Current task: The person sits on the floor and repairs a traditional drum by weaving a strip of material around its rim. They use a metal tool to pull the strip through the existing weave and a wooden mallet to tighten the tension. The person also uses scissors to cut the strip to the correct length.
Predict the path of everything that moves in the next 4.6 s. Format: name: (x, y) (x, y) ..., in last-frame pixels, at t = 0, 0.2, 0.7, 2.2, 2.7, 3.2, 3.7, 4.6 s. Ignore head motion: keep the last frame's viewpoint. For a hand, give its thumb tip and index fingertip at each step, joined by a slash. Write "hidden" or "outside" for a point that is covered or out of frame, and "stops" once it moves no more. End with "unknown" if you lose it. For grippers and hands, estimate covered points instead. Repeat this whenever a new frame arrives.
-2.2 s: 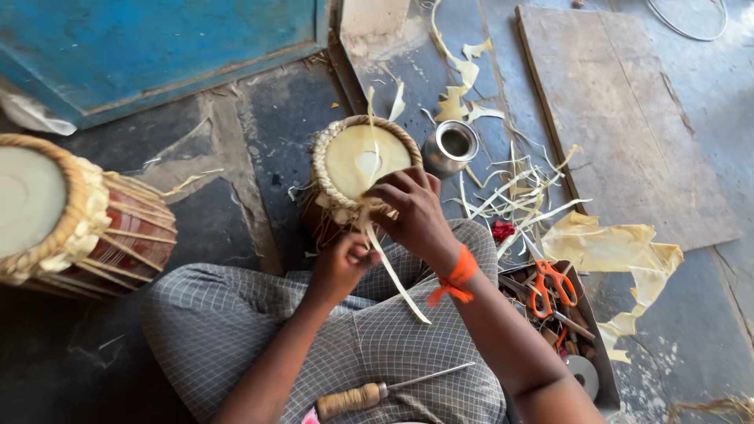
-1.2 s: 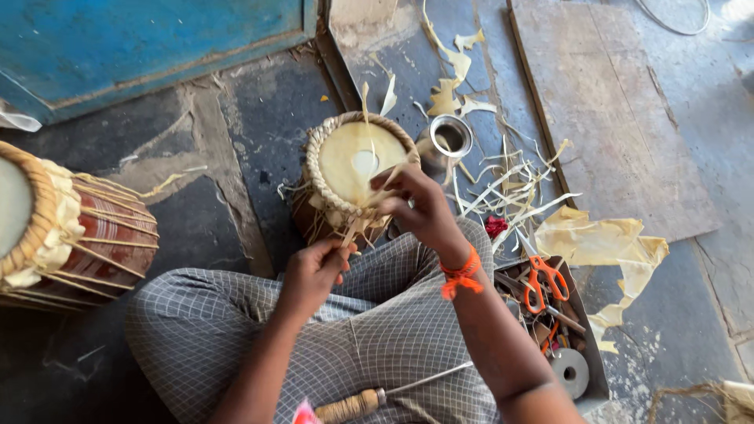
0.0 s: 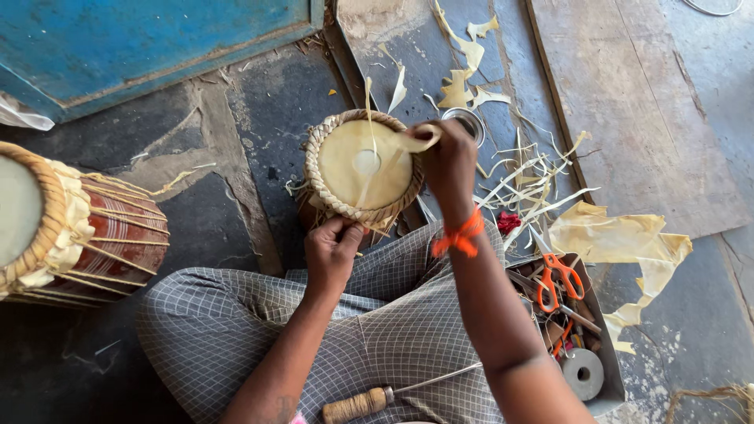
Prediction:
small drum with braided rim: (362, 168) (362, 167) (370, 169) (338, 153) (347, 176) (350, 168) stops
metal awl with wooden handle: (390, 393) (390, 393) (416, 381) (456, 156) (487, 162) (500, 173) (511, 198) (460, 318)
long pale rawhide strip: (403, 144) (401, 140) (371, 138) stops
left hand: (360, 222)/(367, 224) (360, 223)/(362, 227) (389, 232)/(365, 211) (366, 193)/(363, 182) (391, 239)/(366, 218) (387, 237)/(366, 220) (386, 233)/(367, 219) (385, 236)/(369, 212)
right hand: (415, 135)/(416, 129) (422, 113)/(432, 120) (381, 419)/(360, 395) (548, 90)/(514, 116) (533, 129)/(506, 126) (537, 168)/(489, 161) (553, 209)/(507, 190) (476, 345)/(460, 295)

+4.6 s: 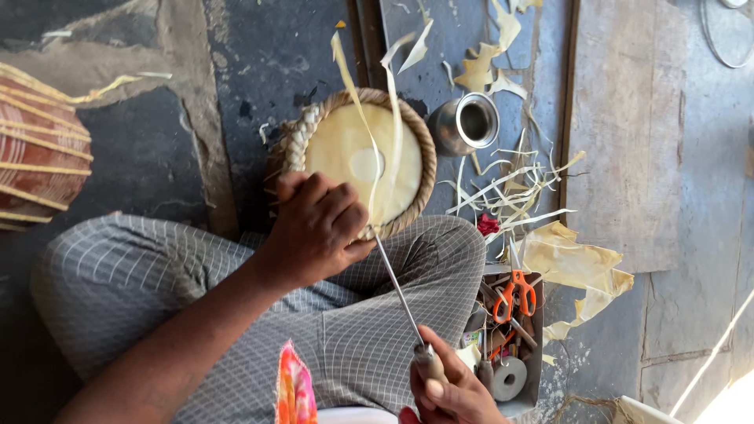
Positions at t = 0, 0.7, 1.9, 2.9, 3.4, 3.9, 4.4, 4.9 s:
small drum with braided rim: (357, 165) (364, 204) (364, 204) (349, 200) (346, 193) (351, 177) (363, 191) (360, 182)
metal awl with wooden handle: (422, 347) (385, 343) (390, 381) (369, 346) (371, 344) (431, 362) (379, 411) (379, 411)
long pale rawhide strip: (356, 100) (356, 86) (409, 269) (351, 164) (357, 203) (375, 179) (409, 207) (379, 216)
left hand: (371, 245)/(362, 218) (384, 181)/(370, 165) (422, 354)/(403, 341) (335, 222)/(316, 226) (351, 230)/(334, 233) (351, 224)/(341, 220) (361, 241)/(364, 229) (356, 245)/(363, 235)
right hand: (431, 380)/(428, 324) (387, 380)/(388, 325) (417, 352)/(424, 319) (355, 371)/(350, 326) (359, 374)/(348, 334) (422, 392)/(420, 353) (374, 274)/(387, 255) (359, 242)/(349, 251)

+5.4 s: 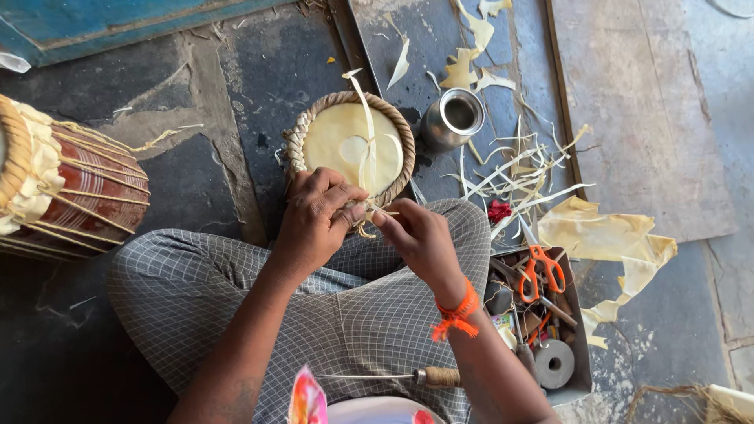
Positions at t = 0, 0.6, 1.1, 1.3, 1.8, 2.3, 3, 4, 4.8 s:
small drum with braided rim: (351, 155) (353, 138) (357, 128) (359, 134) (360, 124) (361, 127) (351, 141) (339, 118) (333, 123)
metal awl with wooden handle: (417, 376) (417, 376) (417, 376) (417, 376) (417, 376) (417, 376) (572, 244) (414, 88) (489, 169)
long pale rawhide strip: (375, 194) (400, 231) (418, 231) (411, 238) (391, 221) (391, 238) (397, 243) stops
left hand: (363, 208)/(362, 196) (368, 214)/(363, 196) (365, 208)/(358, 186) (364, 212)/(362, 180) (372, 214)/(367, 199) (369, 216)/(362, 198) (376, 228)/(368, 199) stops
right hand: (378, 217)/(385, 221) (447, 221)/(439, 259) (438, 242)/(452, 268) (422, 216)/(404, 243) (396, 231)/(398, 254) (381, 237)/(383, 245) (583, 291)/(576, 239) (599, 69)/(515, 89) (558, 204)/(502, 177)

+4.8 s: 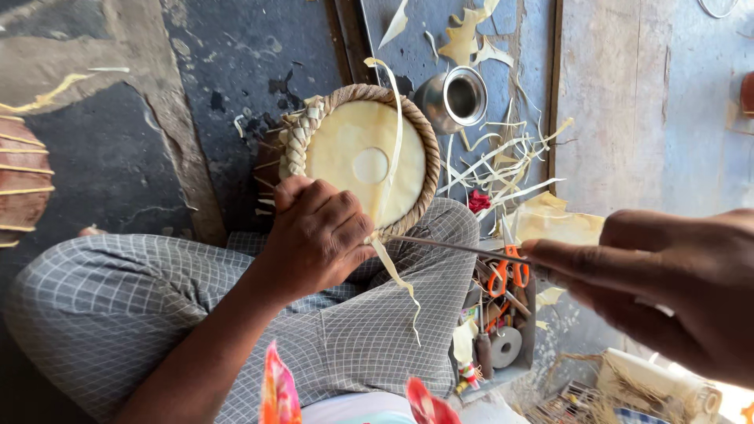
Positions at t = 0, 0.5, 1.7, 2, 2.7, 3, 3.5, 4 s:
small drum with braided rim: (356, 165) (337, 133) (379, 231) (404, 282) (404, 282) (404, 282) (404, 282) (383, 283)
metal awl with wooden handle: (536, 263) (537, 273) (398, 336) (375, 335) (385, 380) (385, 380) (385, 380) (361, 353)
long pale rawhide strip: (398, 132) (398, 132) (398, 132) (398, 132) (411, 289) (407, 292) (376, 306) (365, 156)
left hand: (372, 259)/(364, 233) (373, 243)/(368, 225) (374, 260)/(358, 241) (377, 231)/(361, 214) (426, 293)/(438, 287) (412, 336)/(394, 323) (420, 398)/(403, 387) (347, 249)/(323, 252)
right hand: (589, 301)/(530, 248) (574, 321)/(535, 265) (401, 351)/(399, 315) (390, 346)/(364, 310) (429, 335)/(412, 324) (443, 368)/(437, 355) (412, 368)/(431, 350) (357, 364)/(368, 316)

